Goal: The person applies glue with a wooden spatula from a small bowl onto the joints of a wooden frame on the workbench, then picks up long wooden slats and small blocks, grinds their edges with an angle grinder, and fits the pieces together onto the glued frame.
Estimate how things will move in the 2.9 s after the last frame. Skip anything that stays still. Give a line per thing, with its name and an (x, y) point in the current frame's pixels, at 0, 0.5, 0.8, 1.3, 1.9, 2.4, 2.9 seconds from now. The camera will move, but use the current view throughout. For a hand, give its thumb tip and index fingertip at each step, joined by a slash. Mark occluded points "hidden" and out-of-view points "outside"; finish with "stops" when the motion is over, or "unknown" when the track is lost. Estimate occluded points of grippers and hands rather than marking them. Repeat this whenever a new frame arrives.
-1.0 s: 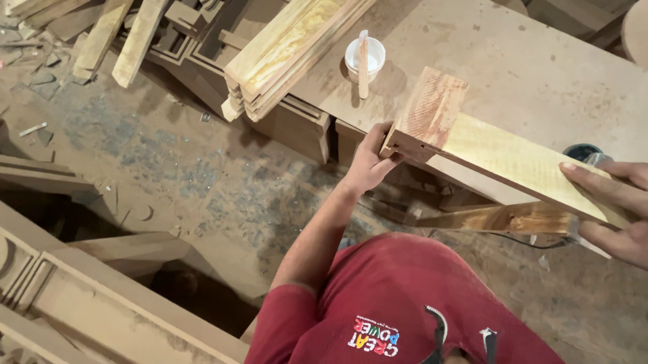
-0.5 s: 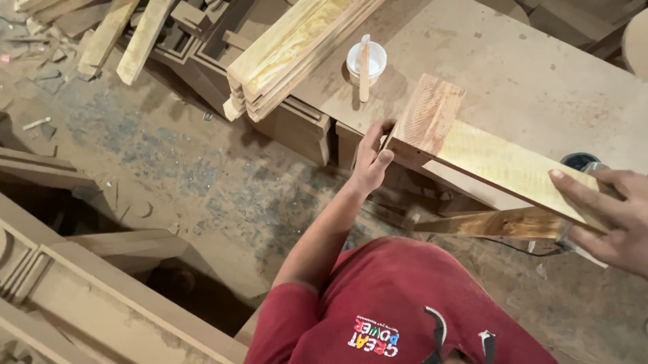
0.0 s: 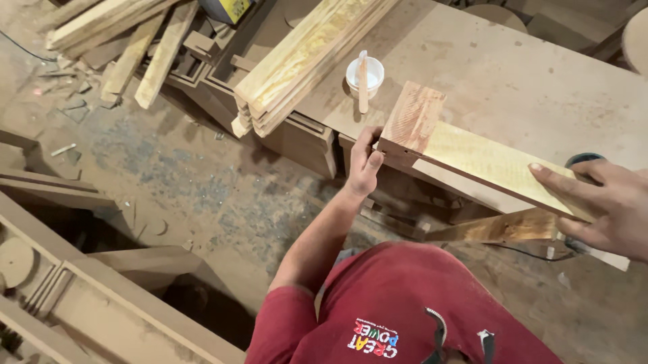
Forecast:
wooden frame with corner blocks: (491, 170) (498, 170) (502, 180) (510, 180) (456, 176) (457, 181) (490, 186)
left hand: (379, 156)/(389, 130) (386, 100)/(406, 39) (470, 142)/(468, 138) (466, 186)/(504, 151) (428, 179)/(461, 142) (423, 185)/(457, 149) (451, 192)/(487, 153)
right hand: (562, 217)/(535, 166) (572, 217)/(551, 210) (572, 225)/(536, 193) (561, 252)/(588, 243) (483, 221)/(529, 204) (523, 243)/(545, 213) (578, 254)/(572, 223)

